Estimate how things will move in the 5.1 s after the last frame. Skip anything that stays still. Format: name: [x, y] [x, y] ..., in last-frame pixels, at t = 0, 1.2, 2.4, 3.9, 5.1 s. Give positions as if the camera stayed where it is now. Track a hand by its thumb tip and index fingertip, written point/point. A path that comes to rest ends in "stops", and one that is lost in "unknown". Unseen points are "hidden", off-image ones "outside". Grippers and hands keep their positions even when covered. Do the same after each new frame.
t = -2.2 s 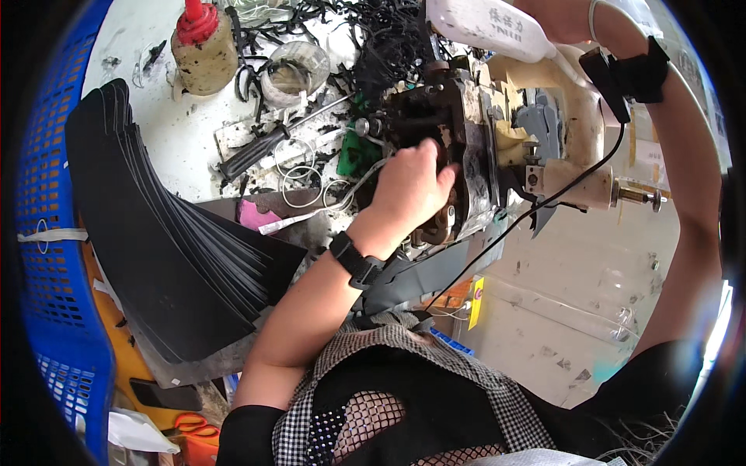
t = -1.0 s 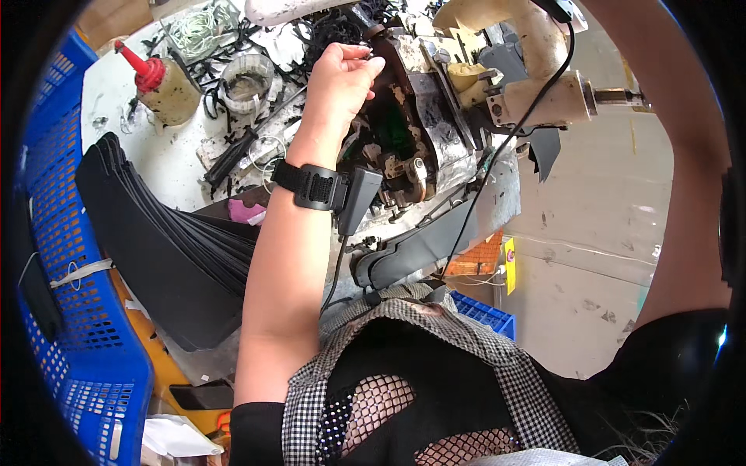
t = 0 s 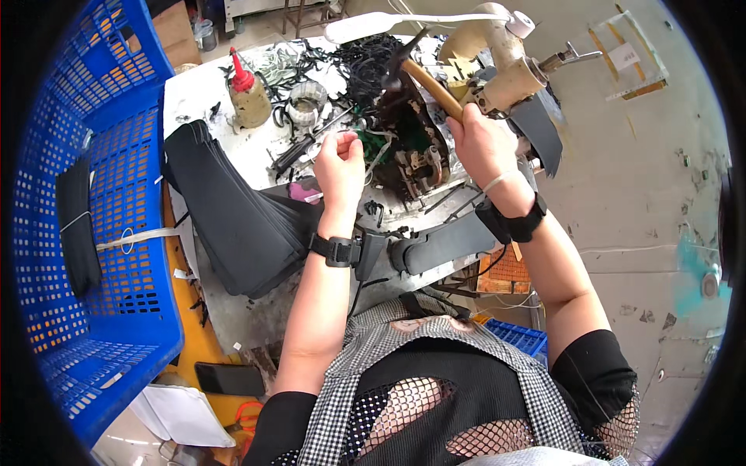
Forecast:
wooden-handled hammer: [427, 82] [426, 159] [391, 245] [402, 247] [402, 247]
left hand: [355, 140]/[353, 137] [349, 123]/[346, 119] [357, 106]/[354, 110] [349, 121]/[348, 122] [343, 117]/[342, 128]
right hand: [451, 123]/[468, 129] [456, 203]/[471, 207] [413, 268]/[425, 259] [435, 244]/[444, 242] [431, 245]/[439, 243]

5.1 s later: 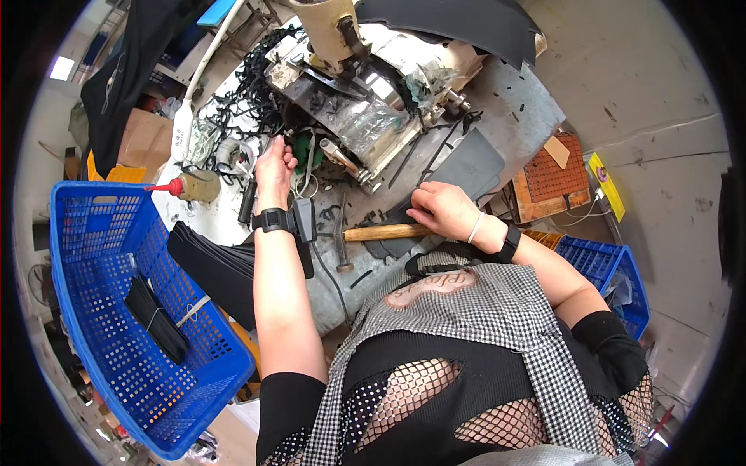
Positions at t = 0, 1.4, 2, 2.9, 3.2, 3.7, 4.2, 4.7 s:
wooden-handled hammer: [377, 233] [376, 227] [410, 307] hidden hidden hidden hidden hidden
left hand: [278, 135]/[286, 143] [300, 117]/[300, 122] [397, 348]/[404, 358] [424, 392]/[423, 392] [393, 345]/[391, 344] [367, 262]/[364, 262] [351, 262]/[348, 261] [352, 263]/[349, 262]
right hand: [413, 215]/[423, 208] [423, 235]/[429, 218] [450, 284]/[439, 270] [387, 348]/[384, 341] [426, 306]/[417, 293] [425, 131]/[437, 106] [427, 124]/[440, 114] [427, 121]/[441, 111]

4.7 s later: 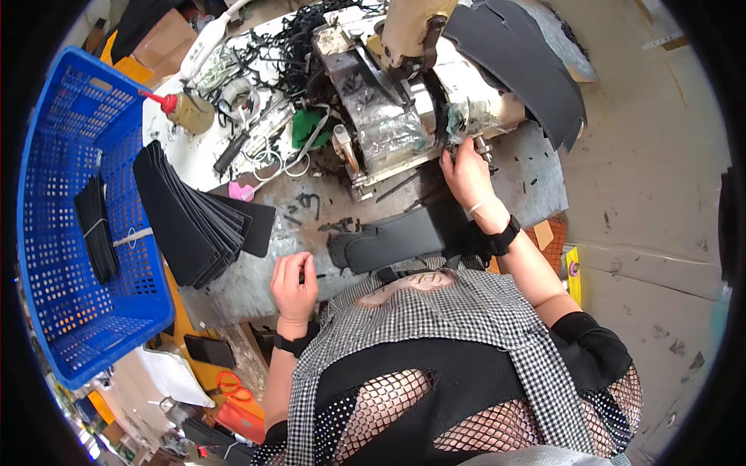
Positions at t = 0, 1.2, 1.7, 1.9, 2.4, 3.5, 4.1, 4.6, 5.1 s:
loose pile of black leather pieces: [520, 64] [520, 64] [520, 64] [520, 64] [520, 64] [511, 49] [532, 58] [560, 93] [560, 93]
black leather strip: [402, 239] [402, 239] [402, 239] [402, 239] [402, 239] [402, 239] [402, 239] [424, 230] [426, 235]
left hand: [308, 260]/[306, 258] [294, 213]/[290, 209] [304, 94]/[313, 106] [306, 93]/[314, 107] [299, 91]/[303, 105] [304, 92]/[305, 102] [308, 98]/[306, 102] [334, 206]/[327, 198] [402, 247]/[400, 226]
right hand: [442, 153]/[460, 151] [449, 146]/[466, 141] [451, 146]/[469, 139] [452, 146]/[470, 139] [451, 145]/[469, 140] [511, 99]/[531, 53] [521, 66]/[552, 47] [481, 208]/[499, 185] [467, 217]/[477, 209]

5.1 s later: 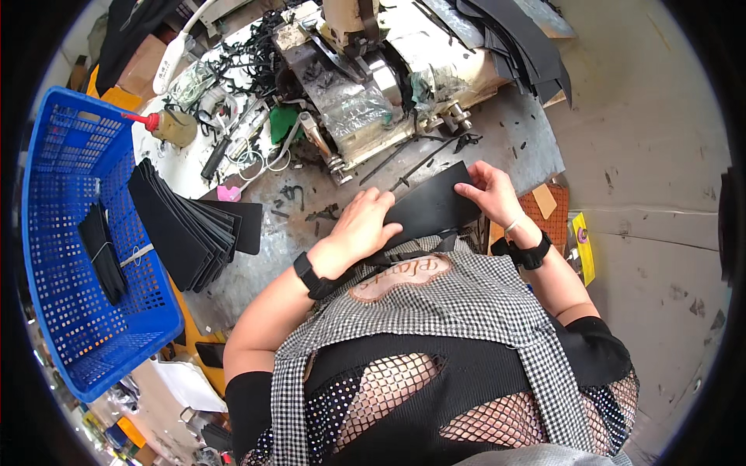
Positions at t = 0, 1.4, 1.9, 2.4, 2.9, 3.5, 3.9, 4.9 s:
black leather strip: [417, 212] [321, 162] [323, 165] [318, 169] [312, 150] [327, 127] [509, 33] [523, 14]
black leather strip: hidden [346, 200] [350, 206] [340, 209] [332, 188] [331, 176] [331, 173] [337, 151]
black leather strip: hidden hidden hidden hidden [346, 212] [349, 193] [349, 199] [349, 213]
left hand: [394, 227]/[388, 206] [278, 155]/[273, 166] [280, 162]/[275, 170] [275, 165]/[270, 174] [270, 139]/[265, 149] [291, 132]/[285, 137] [304, 177]/[309, 158] [298, 151]/[299, 146]
right hand: [457, 189]/[468, 180] [410, 134]/[383, 115] outside [422, 131]/[395, 105] [399, 138]/[384, 119] [449, 99]/[430, 80] [556, 40]/[556, 28] [421, 148]/[405, 128]

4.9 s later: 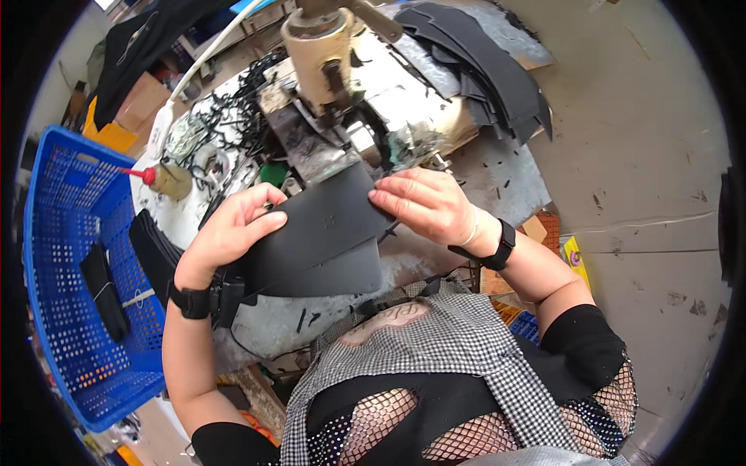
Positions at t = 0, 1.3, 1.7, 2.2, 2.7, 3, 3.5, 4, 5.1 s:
black leather strip: [317, 228] [477, 58] hidden hidden hidden hidden hidden hidden hidden
black leather strip: [335, 275] [322, 198] [494, 81] [490, 64] stops
left hand: [285, 220]/[286, 214] [291, 185]/[288, 180] [288, 189]/[284, 187] [279, 201]/[281, 206] [259, 155]/[271, 166] [260, 154]/[271, 166] [262, 147]/[276, 170] [272, 149]/[272, 157] [315, 220]/[316, 225]
right hand: [398, 211]/[380, 195] [427, 176]/[409, 152] [536, 76]/[533, 64] [465, 101]/[470, 88] [410, 119]/[409, 113] [363, 222]/[361, 216] [358, 248]/[361, 243] [336, 239]/[352, 243] [327, 235]/[347, 243]

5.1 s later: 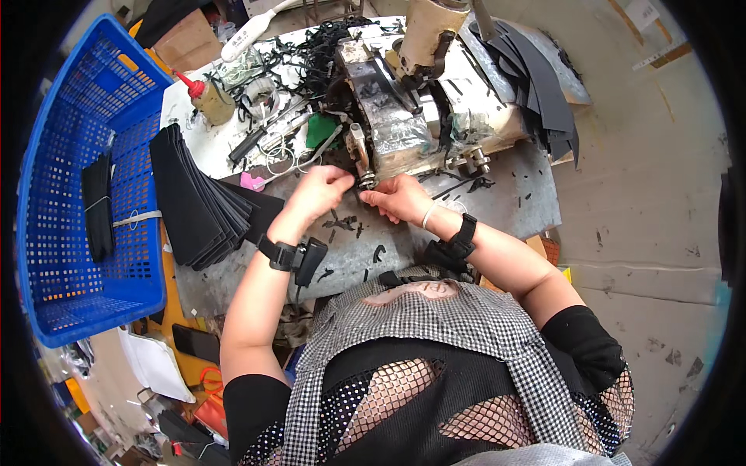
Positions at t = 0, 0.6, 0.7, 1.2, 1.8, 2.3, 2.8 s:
left hand: [353, 178]/[350, 185] [367, 182]/[360, 196] [369, 183]/[359, 198] [370, 182]/[360, 198] [368, 179]/[356, 197] [369, 200]/[349, 204] [516, 150]/[502, 137]
right hand: [361, 195]/[376, 210] [359, 198]/[379, 205] [362, 197]/[380, 205] [361, 195]/[375, 208] [358, 197]/[380, 204] [427, 222]/[430, 202] [591, 104]/[583, 103]

